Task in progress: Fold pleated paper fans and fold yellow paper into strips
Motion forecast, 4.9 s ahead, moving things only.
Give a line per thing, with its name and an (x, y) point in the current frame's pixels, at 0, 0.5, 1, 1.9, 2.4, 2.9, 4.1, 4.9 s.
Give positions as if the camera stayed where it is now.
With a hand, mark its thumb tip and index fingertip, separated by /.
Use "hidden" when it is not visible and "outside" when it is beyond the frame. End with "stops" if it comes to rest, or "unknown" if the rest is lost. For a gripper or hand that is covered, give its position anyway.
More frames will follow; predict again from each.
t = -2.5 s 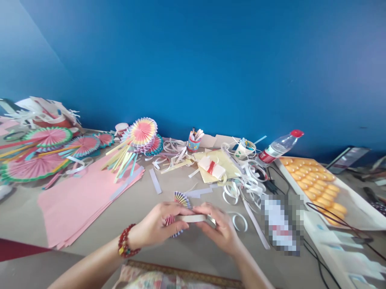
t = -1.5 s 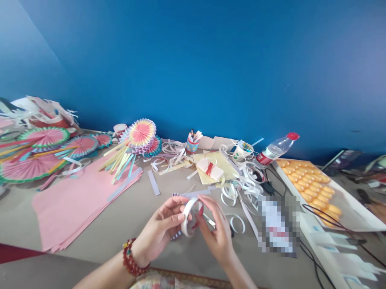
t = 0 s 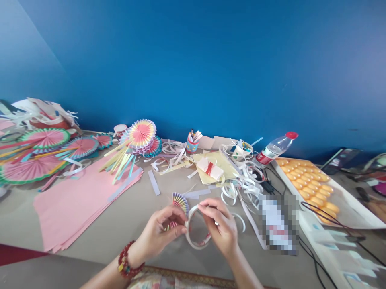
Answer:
white tape roll: (198, 227) (197, 226) (198, 227) (199, 229) (198, 233) (194, 218) (199, 209) (213, 184)
short white tape strip: hidden hidden hidden hidden hidden hidden (187, 213) (163, 196)
left hand: (187, 227)/(185, 225) (185, 225)/(187, 220) (184, 223)/(185, 222) (178, 222)/(180, 227) (187, 230)/(196, 210) (185, 217)/(189, 204) (179, 212)/(175, 215) (149, 199)/(147, 201)
right hand: (208, 211)/(197, 207) (206, 210)/(197, 206) (206, 211)/(197, 208) (202, 210)/(197, 208) (195, 211)/(193, 209) (201, 222)/(196, 228) (200, 213)/(201, 223) (211, 194)/(209, 194)

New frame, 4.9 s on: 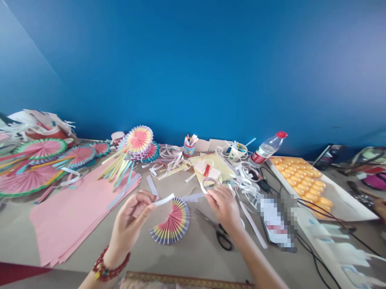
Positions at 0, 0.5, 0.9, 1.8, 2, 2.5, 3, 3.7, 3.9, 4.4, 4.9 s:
white tape roll: (211, 186) (209, 194) stops
small pink, yellow and purple pleated fan: (171, 221) (171, 221) (171, 221) (174, 221) (176, 221) (179, 216) (180, 213) (181, 216) (182, 219) (182, 219) (184, 224)
short white tape strip: (163, 201) (180, 209) (188, 207) (186, 195) (190, 190) (185, 170) (184, 162) (187, 172) (189, 172) (196, 200) (193, 210)
left hand: (148, 204)/(147, 206) (170, 208)/(168, 212) (174, 211)/(177, 202) (173, 213)/(171, 216) (175, 215)/(175, 215) (182, 214)/(180, 209) (187, 203)/(184, 207) (185, 209)/(183, 200) (186, 213)/(192, 207) (186, 219)/(193, 203) (188, 226)/(196, 208)
right hand: (210, 197)/(207, 196) (196, 210)/(194, 208) (200, 211)/(200, 215) (193, 222)/(187, 203) (196, 217)/(190, 198) (197, 197)/(186, 176) (197, 192)/(187, 169) (195, 197)/(189, 180) (195, 196)/(189, 179) (207, 198)/(208, 200) (196, 207)/(201, 206)

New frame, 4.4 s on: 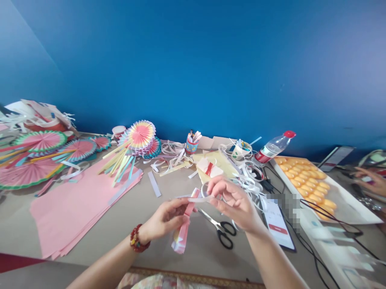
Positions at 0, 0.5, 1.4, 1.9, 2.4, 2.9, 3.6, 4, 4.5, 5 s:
short white tape strip: (200, 199) (196, 209) (192, 208) stops
left hand: (189, 217)/(196, 201) (190, 224)/(198, 206) (190, 222)/(198, 204) (190, 222)/(198, 203) (190, 221)/(197, 202) (190, 220)/(196, 202) (190, 220)/(195, 202) (190, 220)/(194, 198) (187, 221)/(194, 193) (187, 220)/(193, 193)
right hand: (211, 198)/(213, 199) (200, 206)/(205, 205) (196, 204)/(200, 202) (195, 203)/(199, 201) (195, 204)/(198, 202) (195, 205)/(197, 202) (196, 206)/(196, 202) (196, 206)/(196, 200) (197, 204)/(199, 199) (197, 203)/(199, 197)

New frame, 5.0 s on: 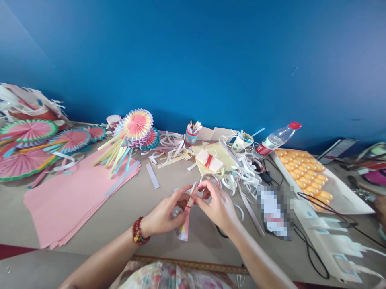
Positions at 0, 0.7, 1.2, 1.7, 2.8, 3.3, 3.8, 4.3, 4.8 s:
small pink, yellow and purple pleated fan: (188, 211) (188, 213) (189, 212) (187, 212) (188, 212) (187, 209) (186, 206) stops
left hand: (186, 211)/(193, 186) (187, 213)/(194, 188) (189, 214)/(194, 190) (192, 207)/(195, 211) (193, 208)/(195, 214) (191, 203)/(193, 212) (189, 202)/(192, 211) (186, 198)/(186, 208) (184, 203)/(181, 211)
right hand: (196, 196)/(199, 190) (198, 191)/(200, 175) (200, 187)/(202, 172) (198, 196)/(200, 175) (201, 193)/(202, 180) (193, 197)/(203, 172) (196, 193)/(201, 184) (190, 198)/(185, 195) (190, 200)/(185, 198)

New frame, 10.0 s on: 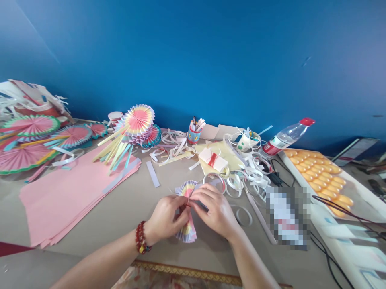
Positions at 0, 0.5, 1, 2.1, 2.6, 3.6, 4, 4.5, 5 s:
small pink, yellow and purple pleated fan: (188, 209) (188, 210) (188, 208) (191, 206) (187, 205) (190, 202) stops
left hand: (186, 208)/(185, 215) (186, 209)/(185, 215) (186, 209)/(184, 214) (189, 209)/(189, 211) (190, 202)/(190, 208) (189, 201)/(191, 200) (188, 201)/(191, 198) (185, 197)/(187, 199) (186, 199)/(188, 201)
right hand: (194, 200)/(190, 202) (193, 202)/(190, 202) (194, 202)/(191, 201) (197, 204)/(196, 207) (219, 194)/(222, 197) (212, 225)/(204, 218) (214, 209)/(212, 215) (212, 207)/(208, 209) (214, 205)/(211, 209)

